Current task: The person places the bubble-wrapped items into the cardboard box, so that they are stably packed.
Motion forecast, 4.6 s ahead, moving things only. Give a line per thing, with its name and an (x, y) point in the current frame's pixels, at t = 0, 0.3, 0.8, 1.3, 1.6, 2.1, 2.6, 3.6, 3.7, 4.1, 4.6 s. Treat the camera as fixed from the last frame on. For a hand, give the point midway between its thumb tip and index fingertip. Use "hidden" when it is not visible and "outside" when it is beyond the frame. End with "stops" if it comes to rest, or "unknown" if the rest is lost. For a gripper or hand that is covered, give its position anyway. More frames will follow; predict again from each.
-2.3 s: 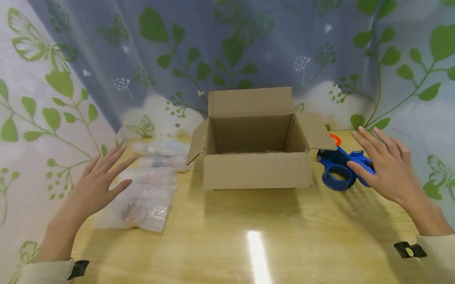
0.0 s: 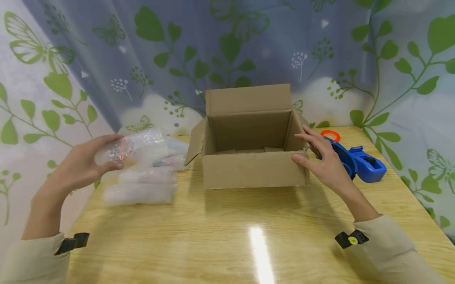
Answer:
bubble-wrapped orange and dark item: (134, 149) (148, 136) (188, 117) (233, 111) (253, 121) (259, 131) (258, 141) hidden hidden hidden hidden
left hand: (130, 152) (146, 139) (181, 121) (222, 115) (242, 122) (248, 131) (248, 140) (251, 138) (250, 135) (233, 127) (177, 131)

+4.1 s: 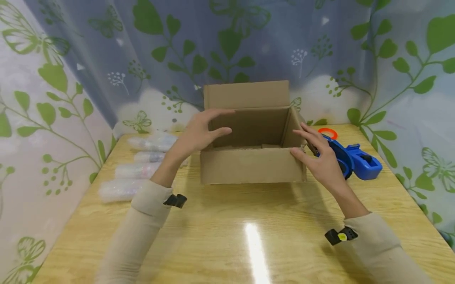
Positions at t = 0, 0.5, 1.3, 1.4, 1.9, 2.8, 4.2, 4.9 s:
long bubble-wrapped roll: (127, 190) (127, 190) (127, 190) (127, 190) (127, 190) (143, 191) (135, 140) (167, 107)
left hand: (232, 123) (176, 127) (138, 157) (138, 161) (140, 180) (146, 190) (134, 142) (161, 116)

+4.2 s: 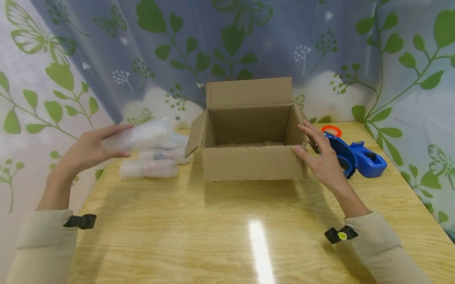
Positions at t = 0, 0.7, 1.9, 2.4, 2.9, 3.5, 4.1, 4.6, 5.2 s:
long bubble-wrapped roll: (136, 137) (167, 105) (258, 101) (262, 117) (258, 125) (252, 140) stops
left hand: (138, 140) (163, 114) (247, 106) (254, 119) (251, 126) (251, 129) (251, 118) (233, 107) (192, 109)

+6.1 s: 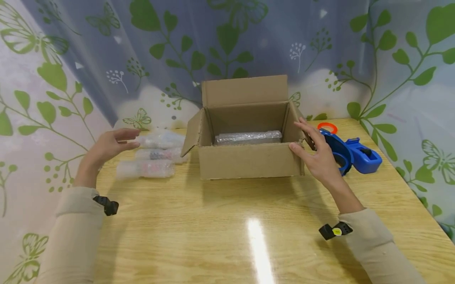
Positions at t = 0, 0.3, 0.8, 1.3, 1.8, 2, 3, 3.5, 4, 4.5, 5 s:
bubble-wrapped pink item: (145, 169) (145, 169) (145, 169) (149, 172) (152, 172) (151, 168) (140, 141) (158, 118) (199, 102) (231, 107) (254, 121)
left hand: (145, 138) (144, 148) (149, 159) (152, 169) (153, 170) (151, 166) (143, 138) (160, 117) (193, 105) (225, 109) (249, 121)

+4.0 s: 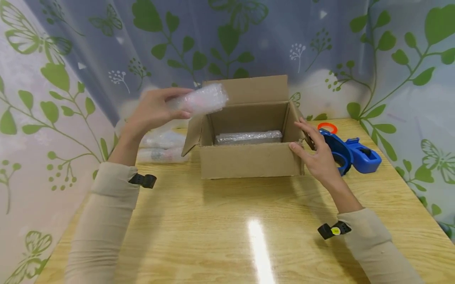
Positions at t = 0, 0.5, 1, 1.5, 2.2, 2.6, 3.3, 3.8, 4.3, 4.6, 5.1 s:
bubble-wrapped pink item: (200, 101) (233, 106) (255, 120) (256, 131) (254, 137) hidden hidden hidden hidden hidden hidden
left hand: (194, 105) (225, 109) (249, 120) (252, 131) (251, 135) (251, 129) (195, 108) (172, 130) (165, 144) (166, 148) (163, 159)

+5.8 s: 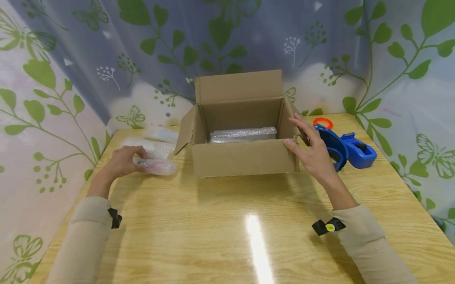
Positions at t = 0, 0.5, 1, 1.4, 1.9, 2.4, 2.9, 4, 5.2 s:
small bubble-wrapped pink and gray item: (155, 166) (156, 167) (150, 155) (142, 138) (148, 117) (174, 101) (221, 100) (251, 119) (249, 134)
left hand: (154, 164) (157, 168) (153, 157) (144, 141) (148, 122) (170, 109) (212, 107) (243, 122) (243, 119)

